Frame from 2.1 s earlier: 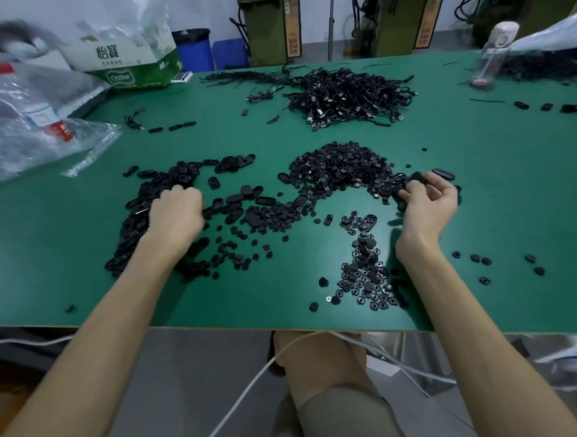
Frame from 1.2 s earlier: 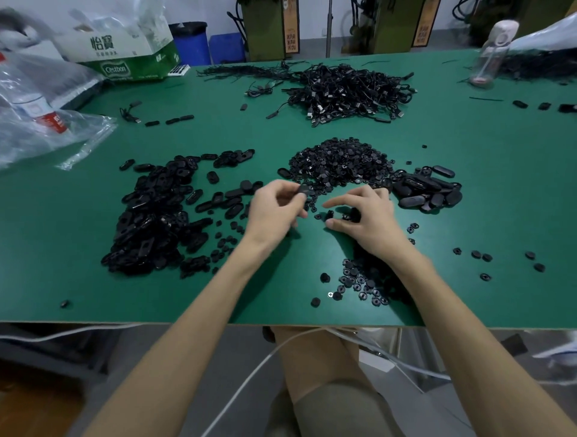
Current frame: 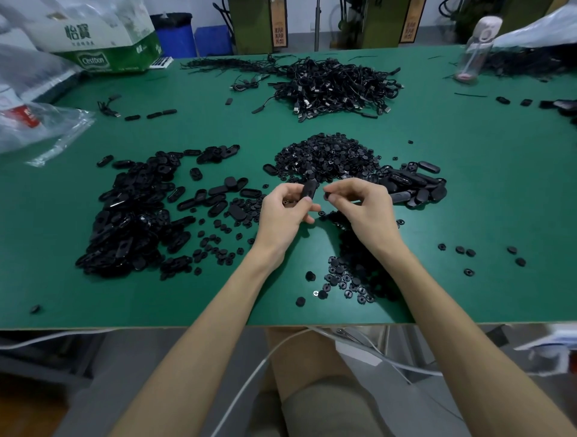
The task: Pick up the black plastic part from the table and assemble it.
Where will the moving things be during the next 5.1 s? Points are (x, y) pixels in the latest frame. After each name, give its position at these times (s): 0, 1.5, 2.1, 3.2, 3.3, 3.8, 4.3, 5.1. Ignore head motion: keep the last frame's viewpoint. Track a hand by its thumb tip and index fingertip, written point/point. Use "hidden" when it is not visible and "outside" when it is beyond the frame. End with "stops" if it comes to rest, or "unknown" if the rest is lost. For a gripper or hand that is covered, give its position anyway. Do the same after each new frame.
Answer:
black oval plastic part: (309, 189) (317, 193) (318, 195) (318, 195) (319, 195) (320, 196) (313, 198) (315, 198)

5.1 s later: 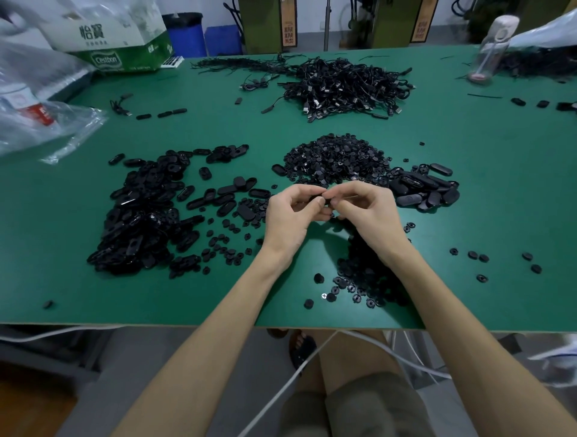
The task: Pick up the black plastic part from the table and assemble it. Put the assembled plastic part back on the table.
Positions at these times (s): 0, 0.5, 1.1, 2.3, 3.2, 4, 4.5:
black oval plastic part: (325, 200) (416, 170) hidden hidden hidden hidden hidden
black oval plastic part: hidden hidden hidden (303, 192) (317, 198) (328, 201) (329, 201)
left hand: (319, 201)/(320, 194) (183, 202)/(188, 195) (197, 187)/(197, 185) (309, 206)/(312, 180) (319, 210)/(323, 183) (321, 209)/(328, 194) (324, 209)/(331, 197)
right hand: (336, 202)/(325, 196) (399, 177)/(420, 162) (338, 193)/(344, 178) (332, 197)/(332, 204) (333, 202)/(329, 199) (339, 201)/(337, 195) (339, 203)/(340, 197)

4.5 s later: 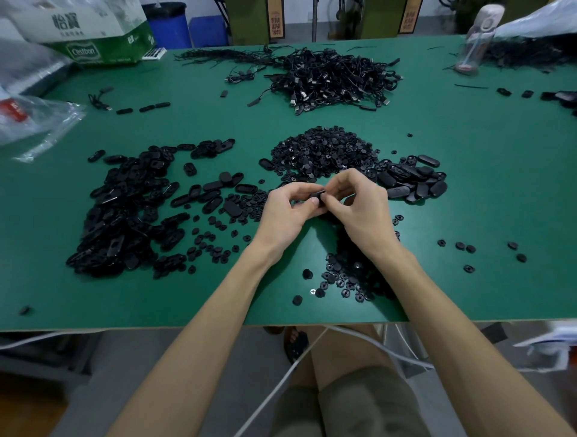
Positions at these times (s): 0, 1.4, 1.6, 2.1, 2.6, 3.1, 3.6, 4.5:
black oval plastic part: (317, 196) (319, 191) (319, 190) (318, 191) (323, 191) (315, 192) (310, 195) (383, 166)
left hand: (313, 204)/(319, 191) (310, 188)/(318, 184) (308, 186)/(318, 183) (306, 184)/(319, 184) (318, 191)/(320, 188) (318, 199)/(318, 194) (314, 203)/(314, 198) (265, 190)/(274, 181)
right hand: (327, 197)/(328, 191) (329, 186)/(328, 177) (329, 184)/(331, 178) (329, 185)/(331, 179) (326, 188)/(329, 185) (324, 191)/(325, 187) (321, 197)/(319, 191) (383, 174)/(389, 157)

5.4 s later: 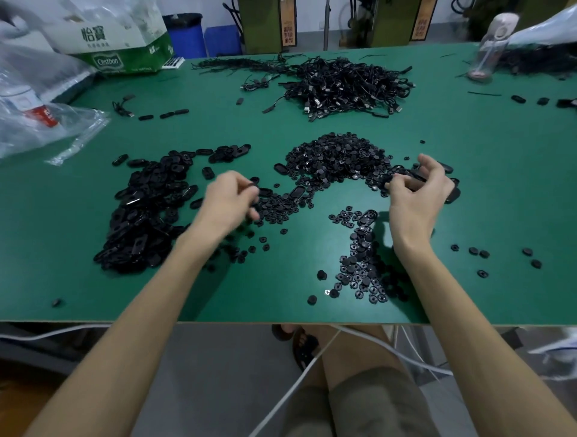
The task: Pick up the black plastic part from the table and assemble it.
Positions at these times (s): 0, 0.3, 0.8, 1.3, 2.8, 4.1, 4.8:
black oval plastic part: hidden (314, 184) (324, 187) (328, 192) (330, 193) (329, 195) (335, 194)
left hand: (254, 189)/(255, 188) (313, 192)/(313, 187) (321, 195)/(325, 185) (326, 203)/(330, 188) (325, 201)/(331, 190) (324, 200)/(328, 191) (331, 202)/(332, 194)
right hand: (402, 177)/(420, 157) (332, 207)/(341, 200) (336, 204)/(345, 207) (344, 188)/(347, 184) (345, 191)/(347, 179) (342, 197)/(332, 189) (343, 193)/(339, 186)

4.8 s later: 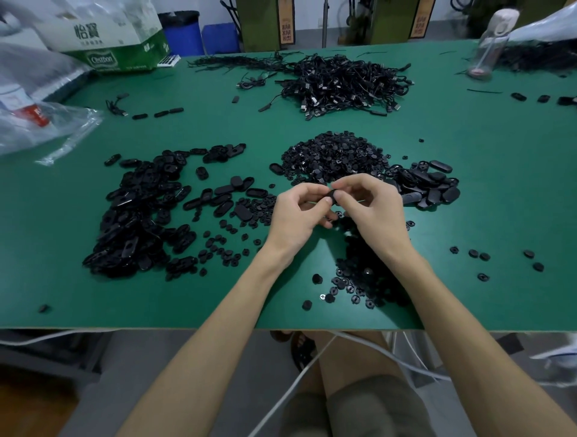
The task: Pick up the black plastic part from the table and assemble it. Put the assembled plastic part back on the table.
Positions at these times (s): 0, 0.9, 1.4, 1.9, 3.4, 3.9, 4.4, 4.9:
black oval plastic part: (331, 195) (334, 192) (394, 187) hidden hidden hidden hidden hidden
black oval plastic part: hidden hidden hidden (226, 192) (323, 190) (324, 191) (324, 191) (312, 188)
left hand: (327, 203)/(328, 195) (329, 195)/(330, 186) (189, 236)/(175, 230) (215, 196)/(219, 197) (321, 199)/(321, 185) (322, 199)/(321, 188) (323, 199)/(322, 188) (321, 195)/(319, 176)
right hand: (339, 194)/(335, 187) (342, 192)/(339, 189) (398, 182)/(425, 166) (319, 220)/(327, 206) (338, 192)/(337, 188) (333, 197)/(335, 184) (336, 194)/(334, 186) (336, 194)/(341, 184)

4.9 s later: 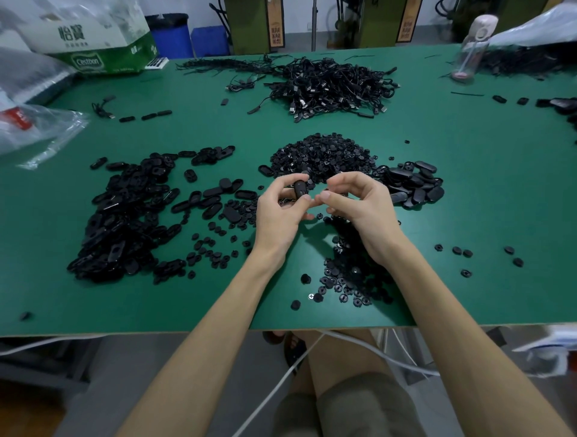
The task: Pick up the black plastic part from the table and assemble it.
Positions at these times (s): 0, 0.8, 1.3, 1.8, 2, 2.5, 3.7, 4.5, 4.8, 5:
black oval plastic part: (300, 189) (314, 195) (323, 194) (323, 195) (323, 194) (325, 193) (321, 194) (319, 195) (315, 197) (311, 198)
left hand: (309, 196)/(307, 177) (309, 195)/(306, 194) (317, 199)/(313, 196) (317, 199)/(313, 197) (318, 199)/(314, 196) (321, 200)/(316, 197) (312, 198)/(311, 192) (318, 202)/(317, 195) (313, 204)/(315, 198) (312, 208)/(314, 198)
right hand: (323, 195)/(328, 185) (324, 198)/(320, 193) (324, 196)/(330, 183) (327, 196)/(330, 185) (327, 195)/(331, 186) (329, 195)/(335, 189) (331, 190)/(329, 183) (330, 191)/(326, 188) (327, 195)/(323, 192) (325, 198)/(321, 196)

